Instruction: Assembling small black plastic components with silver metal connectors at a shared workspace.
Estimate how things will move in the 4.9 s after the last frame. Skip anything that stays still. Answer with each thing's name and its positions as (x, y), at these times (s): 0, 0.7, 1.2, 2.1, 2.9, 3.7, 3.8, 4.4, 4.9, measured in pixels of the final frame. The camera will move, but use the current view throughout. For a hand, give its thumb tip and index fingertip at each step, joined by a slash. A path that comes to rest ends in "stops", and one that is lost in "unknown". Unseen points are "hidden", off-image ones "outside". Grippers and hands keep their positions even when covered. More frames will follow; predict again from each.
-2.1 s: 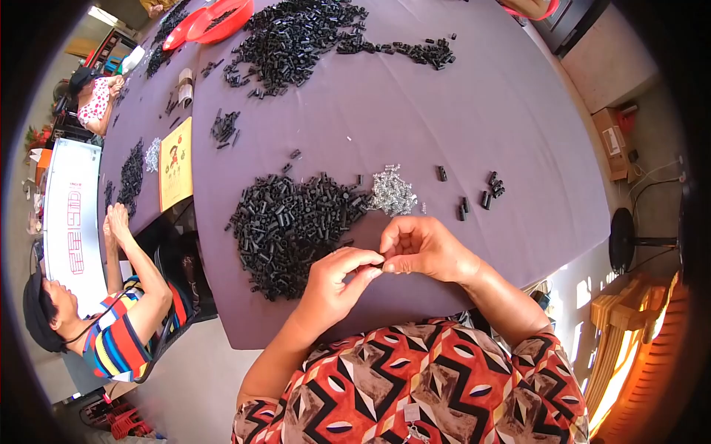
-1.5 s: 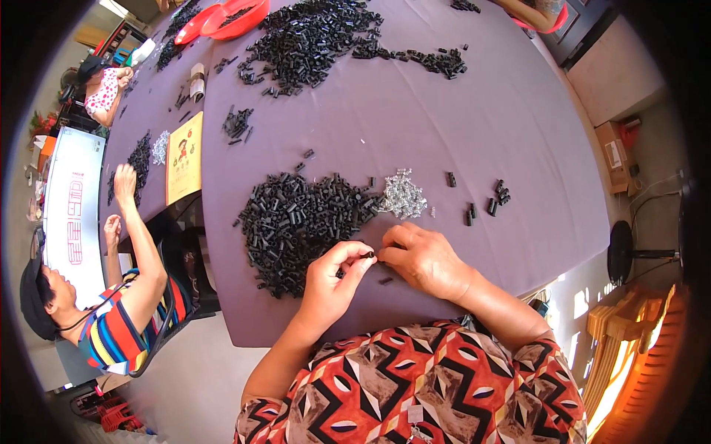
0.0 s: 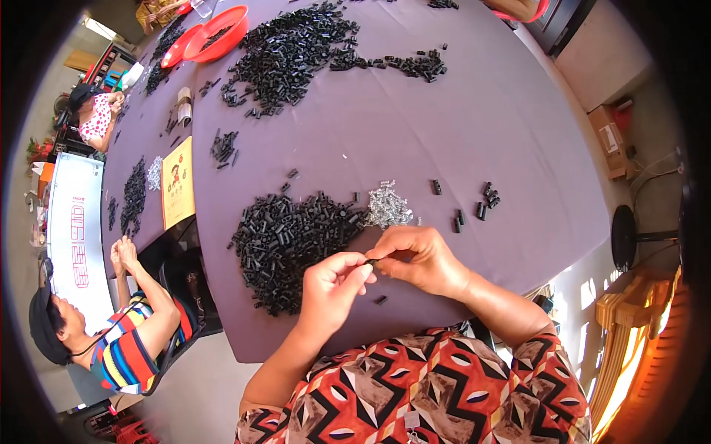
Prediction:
black plastic housing: (367, 262) (365, 263) (372, 269) (381, 267) (387, 259) hidden hidden hidden hidden
left hand: (369, 270)/(372, 263) (363, 271)/(364, 262) (370, 271)/(368, 262) (370, 269)/(379, 264) (359, 260)/(373, 254) (357, 296)/(354, 287) (357, 295)/(353, 289) (358, 292)/(355, 288) (382, 308)/(376, 299)
right hand: (381, 265)/(371, 258) (384, 257)/(377, 240) (376, 271)/(385, 267) (375, 280)/(372, 252) (383, 270)/(377, 238) (448, 235)/(448, 211) (443, 228)/(443, 200) (472, 208)/(471, 200) (405, 267)/(401, 259)

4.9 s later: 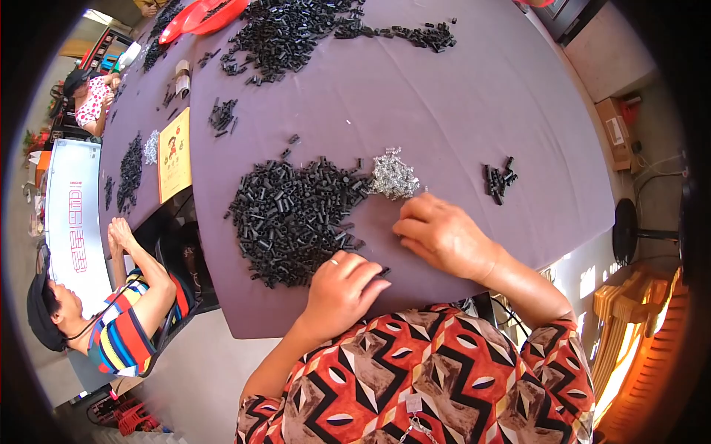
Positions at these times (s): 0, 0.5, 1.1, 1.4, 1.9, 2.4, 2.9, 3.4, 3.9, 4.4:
small black plastic piece: (384, 272) (363, 246) hidden hidden hidden hidden hidden hidden hidden hidden
black plastic housing: hidden hidden hidden (362, 222) (375, 227) (385, 277) (366, 264) (361, 255) (368, 247) (370, 247)
left hand: (383, 282)/(378, 272) (359, 251)/(359, 244) (354, 216)/(352, 208) (361, 228)/(358, 219) (372, 234)/(372, 224) (380, 282)/(383, 273) (366, 272)/(365, 263) (359, 263)/(362, 254) (366, 256)/(368, 247) (365, 255)/(367, 246)
right hand: (409, 239)/(404, 230) (393, 231)/(395, 225) (392, 225)/(386, 217) (391, 221)/(387, 212) (386, 227)/(384, 221) (388, 281)/(388, 268) (372, 234)/(365, 227) (373, 245)/(367, 237) (379, 249)/(370, 240) (378, 249)/(372, 242)

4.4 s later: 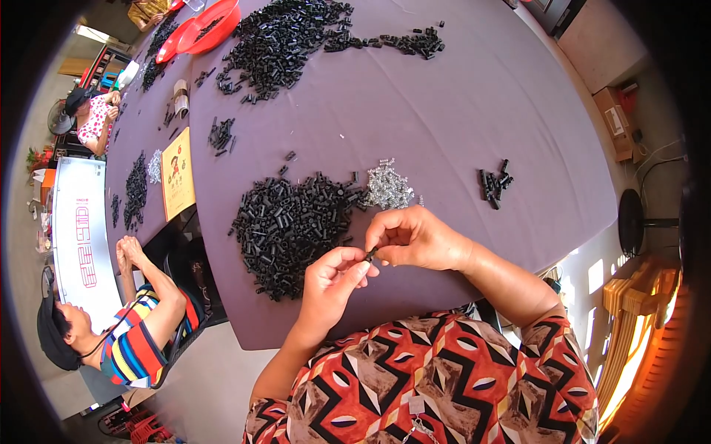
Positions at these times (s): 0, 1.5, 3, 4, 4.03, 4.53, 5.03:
black plastic housing: (369, 258) (375, 247) (401, 212) hidden hidden hidden hidden
left hand: (364, 266)/(367, 257) (363, 248)/(369, 242) (343, 239)/(342, 226) (351, 237)/(349, 229) (352, 237)/(349, 229) (358, 206)/(359, 201) (360, 235)/(354, 230)
right hand: (376, 260)/(370, 253) (371, 261)/(366, 230) (402, 221)/(402, 197) (431, 208)/(429, 195) (429, 208)/(428, 195) (409, 228)/(404, 220) (412, 224)/(407, 212)

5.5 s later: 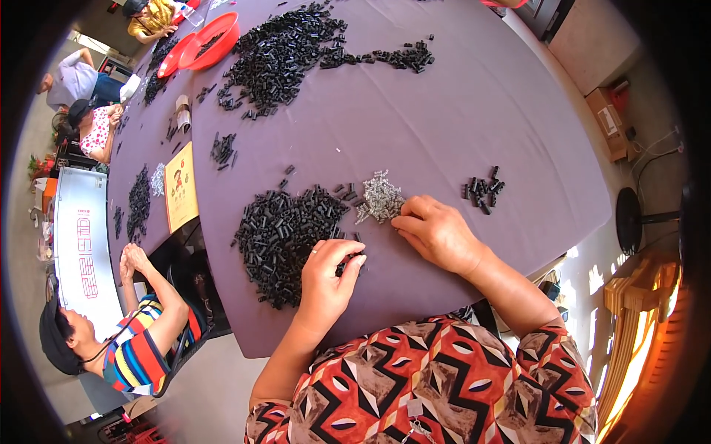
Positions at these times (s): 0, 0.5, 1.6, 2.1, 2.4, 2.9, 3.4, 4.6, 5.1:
black plastic housing: hidden hidden hidden (356, 249) (366, 256) (358, 254) (373, 252) (350, 258) (344, 258)
silver metal connector: hidden hidden hidden (395, 231) (382, 252) (368, 257) (377, 252) hidden hidden
left hand: (360, 258)/(358, 249) (361, 261)/(361, 253) (348, 249)/(347, 242) (351, 254)/(350, 248) (361, 262)/(365, 248) (349, 253)/(351, 241) (363, 254)/(367, 245) (342, 263)/(351, 257) (335, 261)/(346, 257)
right hand: (405, 236)/(400, 228) (405, 236)/(401, 229) (405, 239)/(400, 233) (404, 235)/(402, 231) (393, 250)/(387, 246) (381, 258)/(377, 255) (383, 251)/(381, 248) (394, 230)/(387, 220) (375, 267)/(365, 256)

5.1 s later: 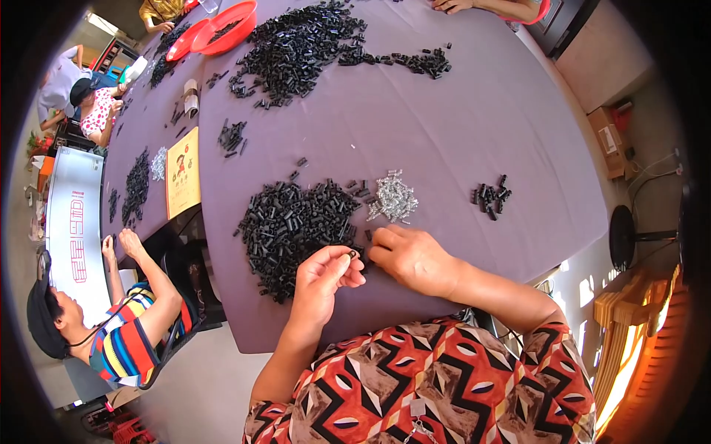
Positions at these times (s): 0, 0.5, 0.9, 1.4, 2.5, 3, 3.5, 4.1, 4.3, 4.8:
black plastic housing: (353, 254) (369, 250) (376, 251) (376, 255) (390, 251) (390, 257) (436, 192) (454, 189) (460, 189) (460, 189)
left hand: (344, 257)/(355, 253) (357, 254)/(367, 249) (366, 256)/(374, 250) (374, 260)/(375, 249) (373, 251)/(383, 245) (378, 255)/(392, 254) (354, 240)/(358, 228) (348, 245)/(350, 237) (356, 254)/(359, 246) (358, 265)/(356, 259)
right hand: (382, 266)/(373, 254) (384, 249)/(379, 242) (384, 253)/(382, 248) (385, 253)/(384, 254) (380, 266)/(379, 237) (382, 269)/(380, 245) (433, 203)/(434, 182) (432, 219)/(432, 210) (406, 229)/(409, 224) (407, 233)/(408, 226)

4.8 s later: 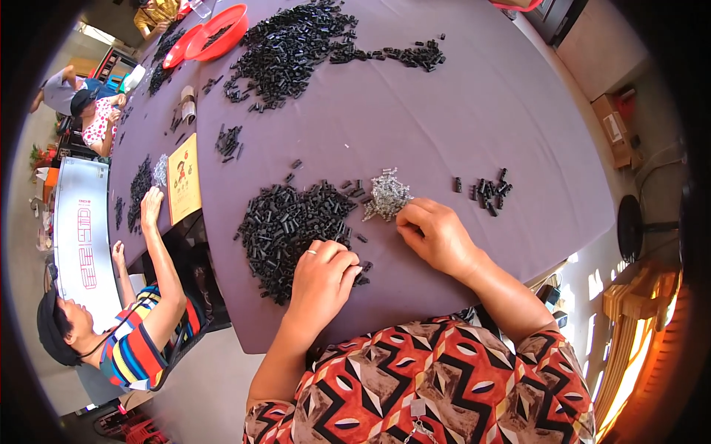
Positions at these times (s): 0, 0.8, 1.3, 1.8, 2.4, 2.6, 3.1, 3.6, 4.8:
black plastic housing: hidden hidden hidden (367, 235) (385, 251) (388, 274) (349, 263) (352, 263) (362, 264)
left hand: (356, 265)/(353, 260) (361, 207)/(359, 201) (357, 196)/(354, 189) (368, 243)/(366, 228) (382, 257)/(382, 246) (383, 278)/(385, 268) (352, 269)/(350, 261) (353, 270)/(353, 258) (360, 272)/(357, 261)

